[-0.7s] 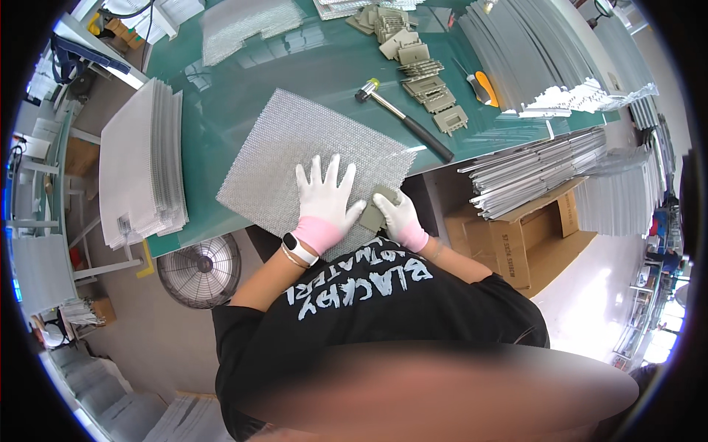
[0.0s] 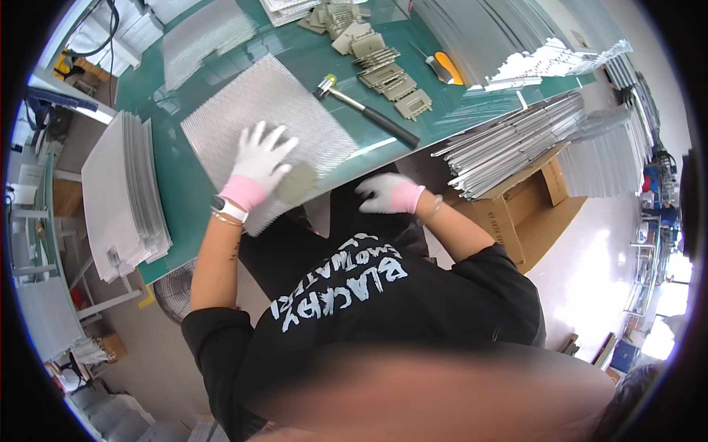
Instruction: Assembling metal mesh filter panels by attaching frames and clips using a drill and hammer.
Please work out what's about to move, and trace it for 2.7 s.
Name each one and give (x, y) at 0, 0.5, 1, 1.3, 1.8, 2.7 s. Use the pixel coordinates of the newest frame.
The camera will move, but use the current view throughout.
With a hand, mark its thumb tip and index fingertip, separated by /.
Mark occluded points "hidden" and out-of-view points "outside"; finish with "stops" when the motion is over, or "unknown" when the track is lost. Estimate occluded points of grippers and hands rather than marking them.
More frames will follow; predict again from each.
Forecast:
silver metal mesh sheet: (265, 133) (248, 123) stops
olive plastic latch clip: (297, 183) (259, 172) stops
long notched metal frame strip: hidden (432, 168) (349, 220) (344, 215) (394, 184) (373, 211)
left hand: (291, 169)/(294, 141) (366, 222)/(365, 193) (154, 286)/(192, 262) (149, 295)/(184, 274) (201, 263)/(239, 252) (167, 271)/(197, 269)
right hand: (372, 204)/(368, 190) (360, 226)/(351, 221) (483, 148)/(457, 144) (463, 148)/(457, 146) (453, 154)/(442, 148) (471, 144)/(467, 138)

